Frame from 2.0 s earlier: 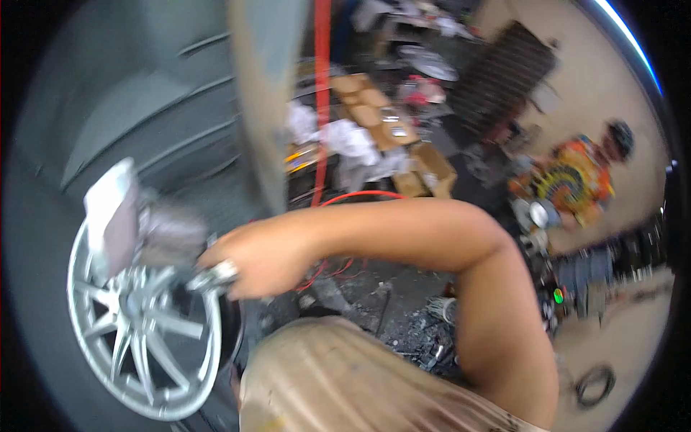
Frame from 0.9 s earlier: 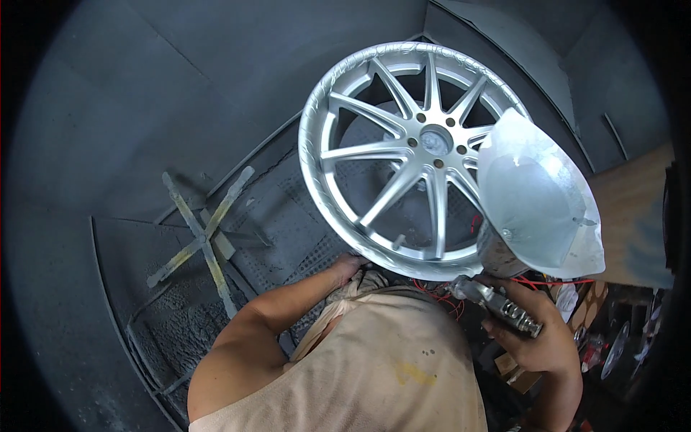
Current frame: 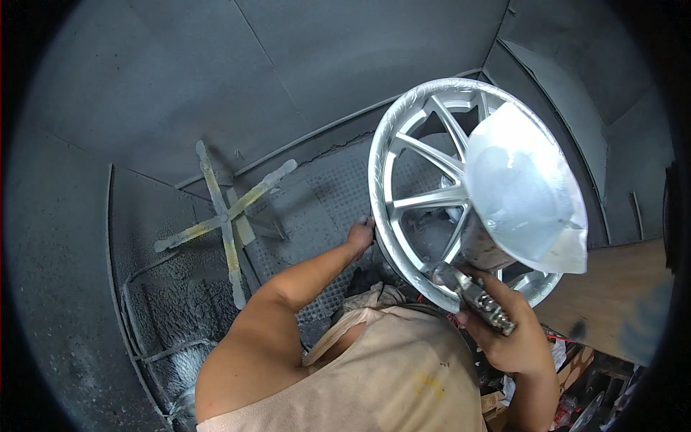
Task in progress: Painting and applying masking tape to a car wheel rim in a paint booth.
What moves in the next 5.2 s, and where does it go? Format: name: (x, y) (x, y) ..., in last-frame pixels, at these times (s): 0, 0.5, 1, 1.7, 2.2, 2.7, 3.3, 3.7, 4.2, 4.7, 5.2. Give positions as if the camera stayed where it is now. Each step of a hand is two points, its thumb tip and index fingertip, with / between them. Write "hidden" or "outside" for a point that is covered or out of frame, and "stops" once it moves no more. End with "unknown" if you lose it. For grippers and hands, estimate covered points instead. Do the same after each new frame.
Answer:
silver alloy wheel rim: (459, 192) hidden hidden hidden hidden (479, 134) (508, 112) (507, 120) (500, 137) stops
spray gun with cup and paper strainer: (491, 248) (531, 275) (480, 330) (490, 324) (464, 185) (483, 85) (523, 69) (535, 88) (535, 101) (562, 101) (598, 146)
red air hose: (461, 318) (456, 313) (441, 284) (450, 272) (438, 98) (468, 96) (501, 73) (521, 60) (504, 58) (520, 48) (525, 59)
right hand: (465, 315)/(462, 272) (482, 320)/(500, 288) (449, 317)/(462, 321) (459, 310)/(470, 313) (428, 122)/(439, 165) (438, 44)/(459, 61) (468, 19)/(493, 44) (483, 29)/(503, 65) (496, 44)/(507, 79) (523, 46)/(535, 76) (568, 109)/(574, 128)

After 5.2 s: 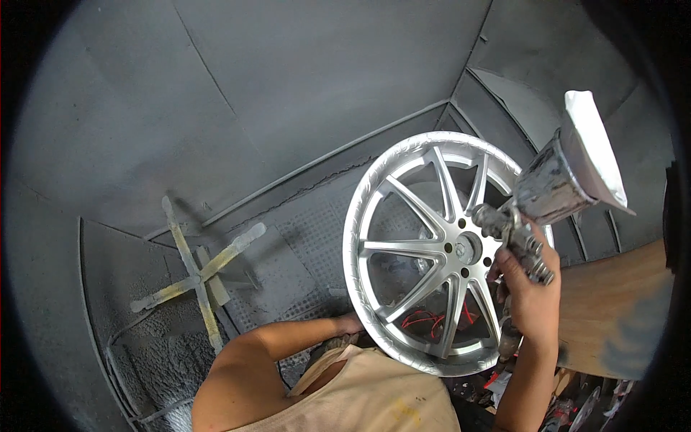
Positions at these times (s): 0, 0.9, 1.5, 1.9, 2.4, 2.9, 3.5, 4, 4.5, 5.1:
spray gun with cup and paper strainer: (542, 197) (533, 389) (458, 391) (469, 382) (402, 399) (348, 416) (385, 401) (400, 391) (369, 408) outside
red air hose: (434, 320) (456, 370) (443, 392) (456, 381) (436, 388) (424, 396) (444, 367) (455, 355) (461, 364) outside
left hand: (375, 322)/(375, 311) (350, 332)/(353, 320) (380, 373)/(377, 361) (348, 387)/(348, 373) (285, 387)/(282, 379) (250, 403)/(245, 401) (296, 407)/(291, 402) outside outside outside
right hand: (503, 256)/(508, 224) (484, 390)/(503, 376) (419, 399)/(432, 387) (438, 391)/(451, 378) (377, 411)/(390, 397) (340, 427)/(345, 414) (384, 416)/(386, 401) (406, 406)/(403, 389) (376, 419)/(372, 404) outside

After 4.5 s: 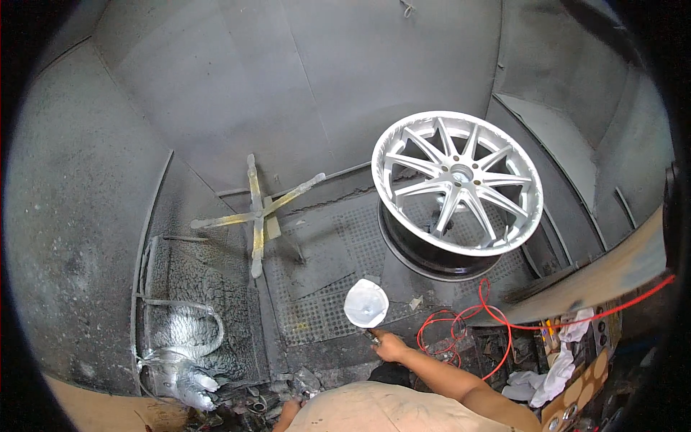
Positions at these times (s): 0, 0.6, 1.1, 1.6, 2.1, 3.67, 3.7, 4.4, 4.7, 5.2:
spray gun with cup and paper strainer: (367, 311) (228, 359) (163, 359) (152, 363) (142, 352) hidden hidden hidden hidden hidden
red air hose: (470, 324) (398, 402) outside outside (443, 300) stops
left hand: (305, 403)/(299, 401) outside outside outside (268, 419)/(273, 415) (358, 163)/(371, 171) (358, 164)/(371, 171) (376, 145)/(382, 151) (370, 139)/(373, 150) (356, 141)/(356, 152)
right hand: (372, 346)/(372, 328) (242, 391)/(240, 371) (146, 374)/(169, 363) (146, 385)/(166, 368) (322, 411)/(323, 412) (507, 246)/(507, 245) (509, 244)/(509, 244) (502, 234)/(501, 233) (495, 238)/(491, 235) (474, 234)/(472, 233)

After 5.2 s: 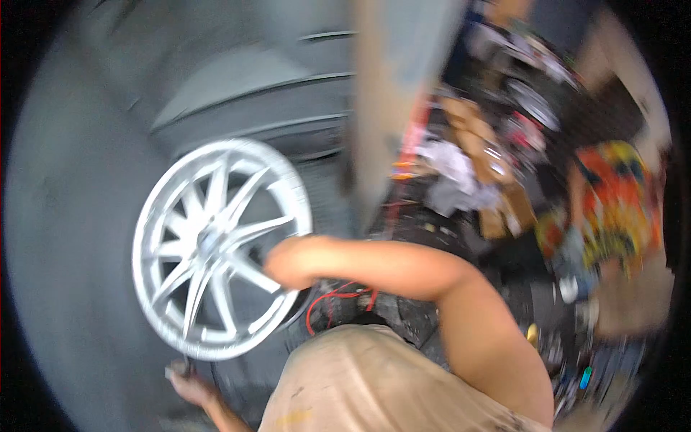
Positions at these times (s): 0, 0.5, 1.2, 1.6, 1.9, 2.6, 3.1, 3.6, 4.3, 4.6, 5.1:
wide silver-painted masking tape: (280, 321) (280, 321) (280, 321) (280, 321) (280, 321) (282, 319) (281, 318) (264, 317) (174, 368) hidden hidden
left hand: (168, 369)/(181, 373) (291, 393)/(289, 382) (261, 365)/(257, 356) (260, 367)/(258, 358) (258, 368)/(257, 360) (256, 369)/(254, 363) (259, 364)/(258, 360) (258, 356)/(255, 351) (164, 377)/(167, 373) unknown
right hand: (296, 280)/(293, 279) (315, 351)/(309, 347) (279, 291)/(287, 280) (283, 286)/(285, 276) (284, 289)/(290, 277) (283, 296)/(288, 285) (290, 298)/(289, 290) (282, 314)/(281, 307) (204, 375)/(188, 356) (175, 358)/(164, 341) (117, 345)/(110, 326)

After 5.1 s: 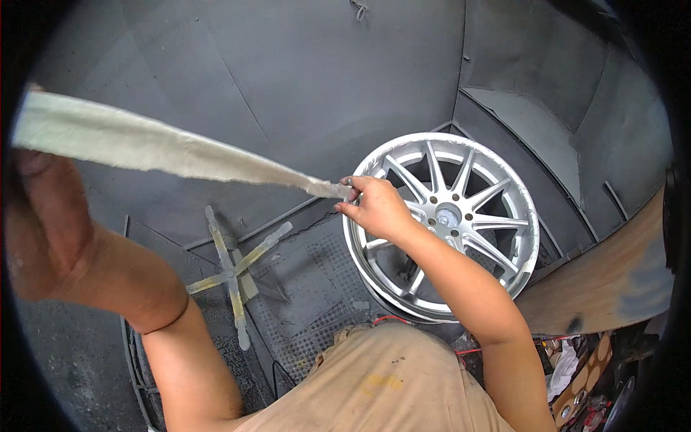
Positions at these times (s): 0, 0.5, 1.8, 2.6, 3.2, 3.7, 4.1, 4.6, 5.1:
wide silver-painted masking tape: (178, 153) (302, 49) (432, 274) (61, 292) (345, 325) (414, 332) (462, 333) (500, 319) (494, 316)
right hand: (341, 208)/(347, 187) (310, 65)/(327, 76) (446, 206)/(443, 214) (557, 201)/(552, 190) (550, 266)/(547, 260) (459, 332)/(458, 327) (460, 334)/(458, 327) (500, 319)/(501, 318) (492, 307)/(490, 302)

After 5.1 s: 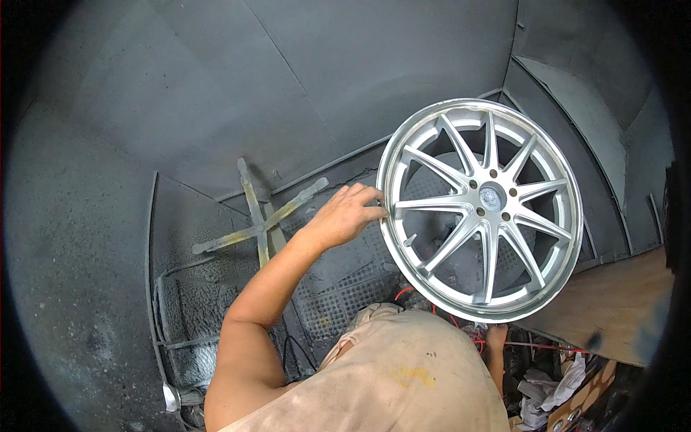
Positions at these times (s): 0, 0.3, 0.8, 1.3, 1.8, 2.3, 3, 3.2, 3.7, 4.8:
wide silver-painted masking tape: (483, 326) (481, 332) (487, 336) (483, 340) hidden hidden (471, 343) (467, 346) (445, 335) (314, 315)
narrow masking tape strip: (381, 211) (383, 207) (375, 214) (373, 214) (366, 220) (366, 202) (349, 180) (342, 188) (336, 238) (370, 260)
left hand: (373, 220)/(383, 213) (373, 216)/(381, 214) (362, 215)/(365, 217) (373, 208)/(376, 213) (350, 272)/(351, 275) (364, 196)/(368, 202) (327, 202)/(322, 202) (314, 220)/(308, 220) (299, 278)/(294, 277) (303, 318)/(310, 299)
right hand: (488, 317)/(490, 312) (488, 322)/(489, 319) (490, 329)/(489, 329) (488, 328)/(492, 325) (490, 328)/(490, 326) (486, 331)/(490, 328) (473, 351)/(482, 351) (466, 354)/(476, 350) (448, 343)/(459, 328) (315, 305)/(316, 305)

